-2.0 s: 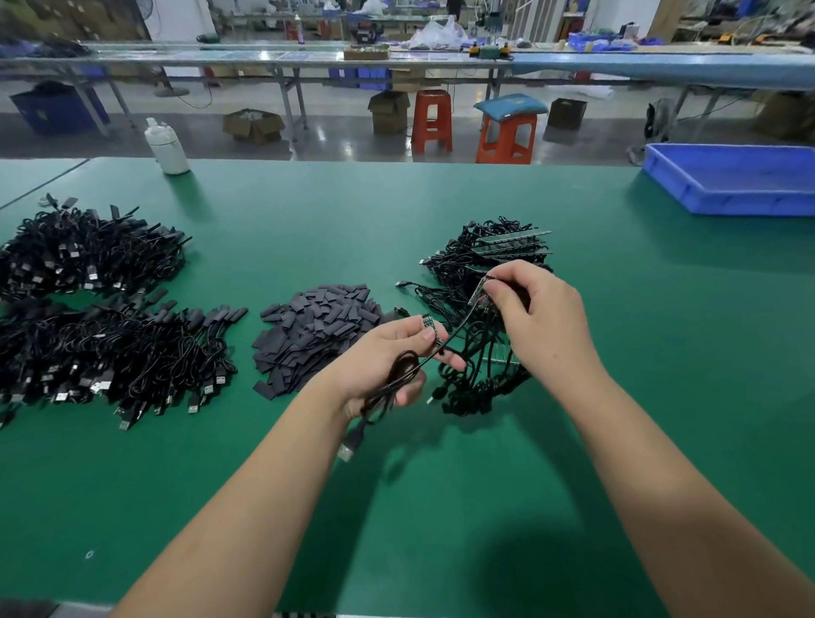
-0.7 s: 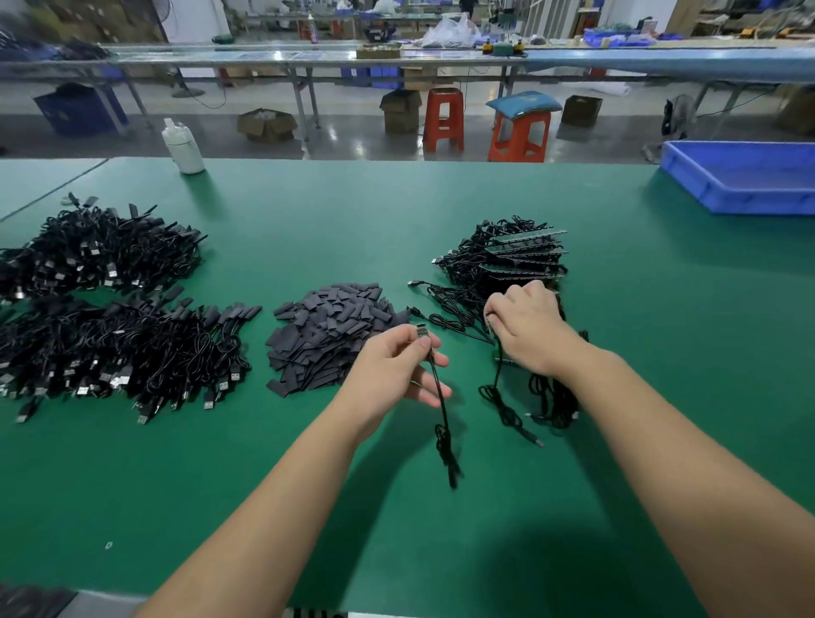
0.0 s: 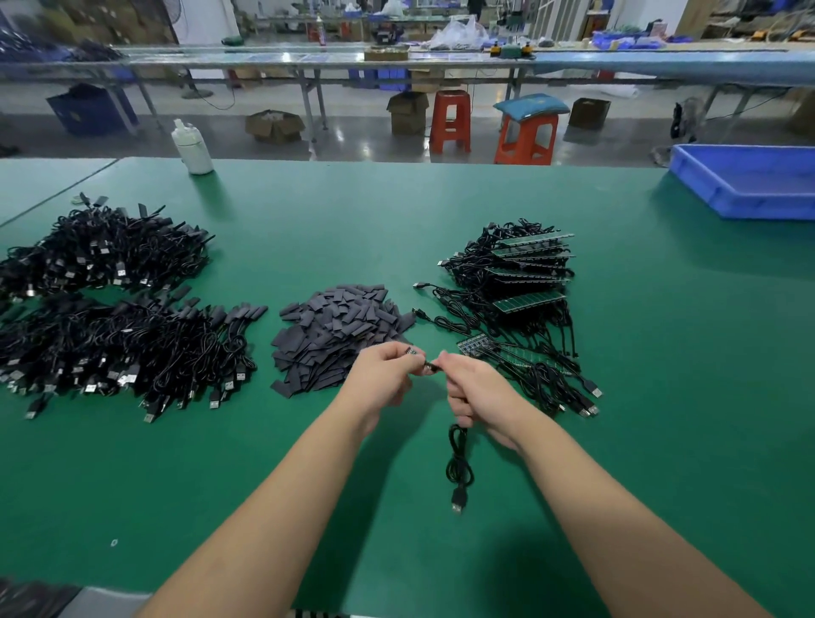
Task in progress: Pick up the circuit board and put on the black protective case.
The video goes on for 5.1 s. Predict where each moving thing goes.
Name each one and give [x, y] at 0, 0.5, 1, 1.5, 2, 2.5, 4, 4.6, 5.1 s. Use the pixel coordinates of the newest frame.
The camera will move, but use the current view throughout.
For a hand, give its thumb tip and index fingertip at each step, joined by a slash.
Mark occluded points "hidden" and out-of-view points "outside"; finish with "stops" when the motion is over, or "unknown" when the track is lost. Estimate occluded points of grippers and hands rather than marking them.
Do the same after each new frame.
black USB cable with small circuit board: [458, 449] [478, 483] [484, 492] stops
black protective sleeve: hidden hidden [280, 394] [289, 403] [400, 419] [401, 425] [419, 429] stops
left hand: [422, 360]/[425, 360] [322, 371]/[326, 362] [288, 398]/[279, 393] [291, 407]/[279, 403] [394, 424]/[404, 419] [403, 431]/[402, 422] [420, 427]/[427, 419] [415, 423]/[418, 412] [420, 424]/[424, 416]
right hand: [438, 353]/[427, 375] [425, 408]/[421, 399] [431, 419]/[422, 408] [430, 417]/[419, 412] [430, 422]/[419, 418] [431, 421]/[419, 418] [430, 427]/[422, 420] [429, 419]/[417, 426] [430, 422]/[417, 431]

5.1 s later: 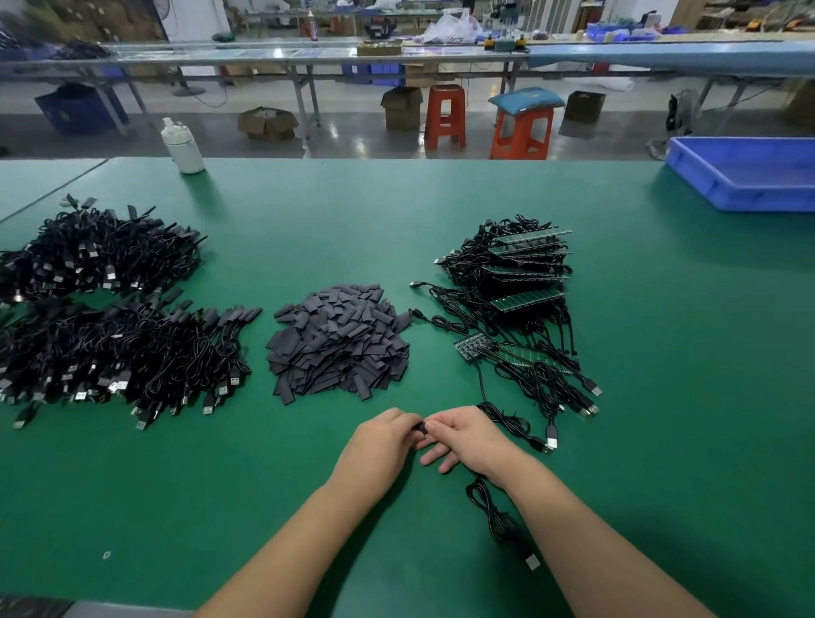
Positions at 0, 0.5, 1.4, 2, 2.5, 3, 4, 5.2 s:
black USB cable with small circuit board: [484, 497] [483, 498] [480, 489] [433, 420] [245, 320] hidden hidden hidden
circuit board strip with attached black cables: [520, 376] [520, 376] [520, 376] [520, 376] [520, 376] [512, 371] [512, 405] [508, 385]
black protective sleeve: [420, 428] [421, 426] [433, 387] [455, 316] [289, 272] hidden hidden hidden
left hand: [419, 427]/[422, 419] [415, 430]/[418, 417] [410, 409]/[406, 372] [432, 440]/[440, 430] [249, 331]/[240, 322] [272, 345]/[279, 338] [456, 355]/[463, 352] [471, 346]/[463, 362]
right hand: [428, 425]/[415, 433] [427, 424]/[415, 433] [441, 403]/[429, 409] [448, 328]/[434, 325] [489, 378]/[487, 368] [475, 401]/[488, 396] [470, 353]/[479, 310] [509, 332]/[514, 308]

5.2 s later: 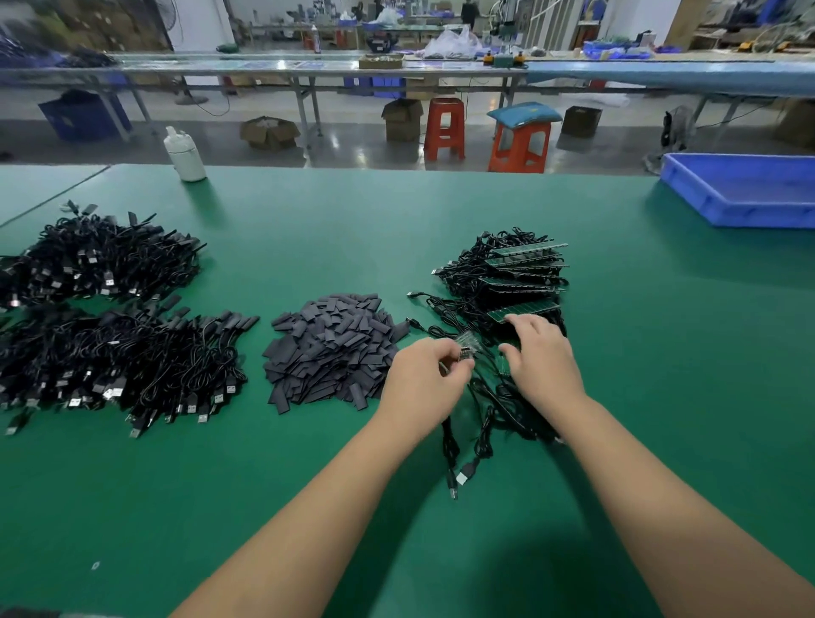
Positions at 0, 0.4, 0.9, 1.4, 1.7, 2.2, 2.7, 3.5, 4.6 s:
black USB cable with small circuit board: [450, 436] [472, 440] [444, 488] [454, 485] [468, 481] [478, 480] [478, 478] [486, 486] [476, 487]
black protective sleeve: hidden hidden [345, 392] [360, 396] [395, 419] [400, 424] [399, 424] [405, 432] [418, 430]
left hand: [467, 358]/[458, 374] [434, 357]/[439, 366] [362, 390]/[347, 391] [371, 400]/[369, 389] [401, 432]/[404, 416] [403, 431]/[405, 409] [398, 428]/[404, 414] [408, 439]/[413, 420] [421, 432]/[424, 425]
right hand: [505, 343]/[510, 319] [442, 359]/[433, 380] [401, 426]/[393, 433] [431, 425]/[420, 415] [438, 417]/[430, 405] [432, 419]/[421, 418] [434, 420]/[421, 418] [438, 427]/[427, 437] [429, 425]/[418, 437]

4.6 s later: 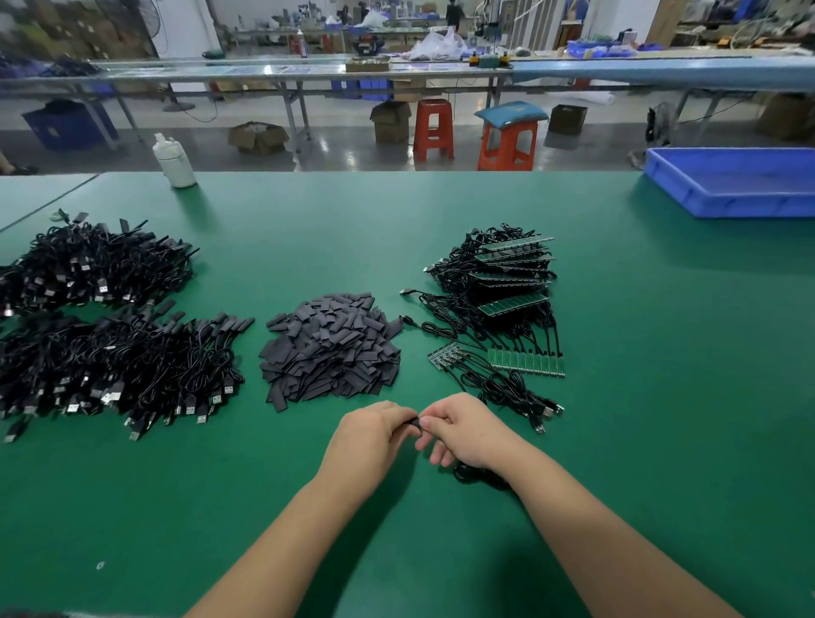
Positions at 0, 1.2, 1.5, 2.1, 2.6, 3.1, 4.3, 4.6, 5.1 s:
black USB cable with small circuit board: [471, 474] [431, 443] [422, 418] [197, 382] hidden hidden hidden hidden hidden
black USB cable with small circuit board: hidden hidden hidden hidden [481, 487] [481, 487] [481, 473] [475, 489] [439, 495]
circuit board strip with attached black cables: [490, 385] [490, 385] [490, 385] [471, 388] [469, 440] [479, 442] [516, 428] stops
black protective sleeve: [414, 422] [427, 356] [447, 336] hidden hidden hidden hidden hidden hidden
left hand: [416, 423]/[419, 417] [410, 409]/[407, 376] [427, 434]/[435, 433] [197, 378]/[174, 374] [407, 412]/[408, 399] [428, 398]/[432, 418] [419, 403]/[420, 415] [403, 403]/[400, 413] [407, 397]/[406, 406]
right hand: [424, 416]/[414, 428] [428, 374]/[419, 381] [446, 351]/[432, 356] [468, 397]/[479, 394] [442, 407]/[475, 383] [438, 387]/[455, 383] [499, 342]/[508, 318] [410, 414]/[411, 399] [418, 414]/[411, 406]

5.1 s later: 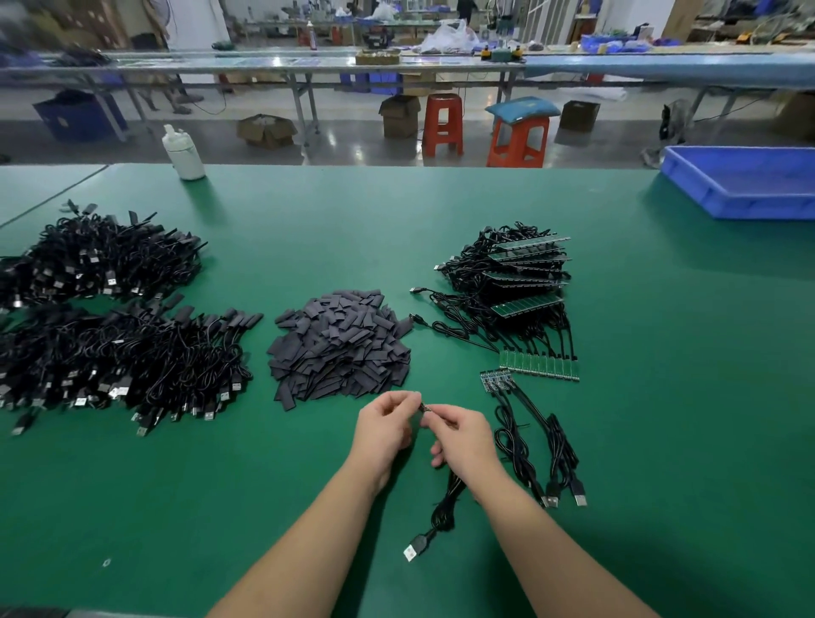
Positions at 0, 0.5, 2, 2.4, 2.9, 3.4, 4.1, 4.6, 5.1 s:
black USB cable with small circuit board: [450, 499] [454, 504] [455, 505] [455, 505] [456, 506] [458, 509] [459, 510] [412, 431] [207, 361]
black protective sleeve: hidden [358, 366] [400, 431] [404, 433] [416, 435] [418, 434] [422, 420] [431, 340] hidden
left hand: [417, 399]/[417, 407] [361, 381]/[369, 372] [396, 435]/[404, 420] [403, 432]/[410, 425] [418, 433]/[423, 426] [408, 430]/[419, 427] [408, 431]/[414, 377] [413, 432]/[422, 425] [213, 351]/[195, 352]
right hand: [429, 416]/[422, 408] [428, 425]/[418, 419] [427, 428]/[417, 438] [425, 428]/[414, 433] [427, 432]/[421, 452] [431, 436]/[413, 429] [430, 429]/[412, 429] [429, 354]/[414, 346] [498, 394]/[516, 380]

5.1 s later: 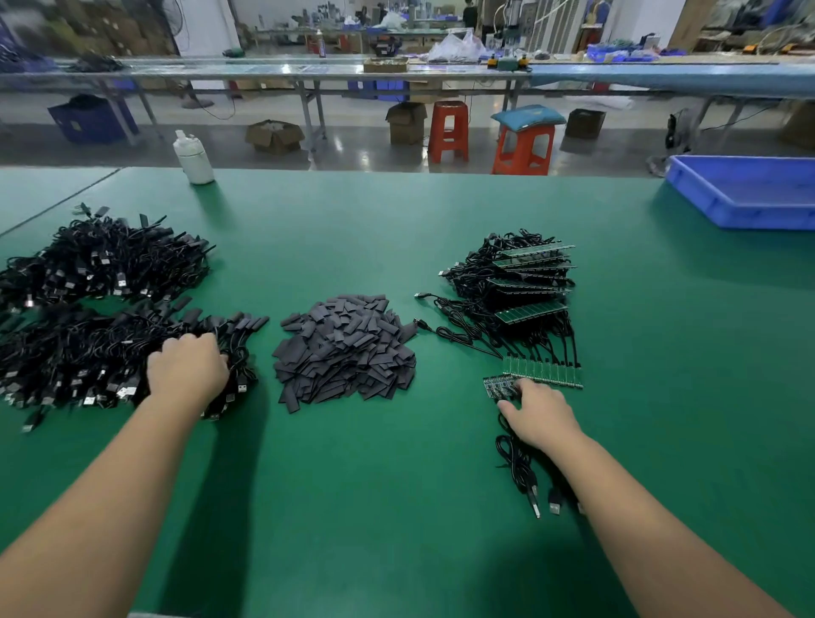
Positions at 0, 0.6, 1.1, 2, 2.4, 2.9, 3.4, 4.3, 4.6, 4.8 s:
black USB cable with small circuit board: hidden [510, 459] [505, 458] [493, 465] [472, 468] [459, 493] [460, 501] [467, 506] stops
circuit board strip with attached black cables: [525, 449] [513, 452] [530, 453] [545, 434] stops
black protective sleeve: hidden hidden hidden hidden hidden hidden [283, 398] [381, 432] [403, 428] [406, 428]
left hand: [220, 353]/[202, 353] [456, 396]/[458, 401] [466, 379]/[462, 394] [461, 385]/[464, 390] [428, 377]/[431, 381] [323, 396]/[294, 380] [294, 403]/[279, 400] [373, 436]/[385, 428] [403, 433]/[410, 420] [404, 433]/[412, 423]
right hand: [501, 400]/[520, 387] [467, 414]/[480, 386] [476, 371]/[481, 379] [540, 358]/[558, 341] [444, 388]/[430, 395] [447, 420]/[440, 420] [442, 432]/[433, 421] [433, 434]/[426, 427] stops

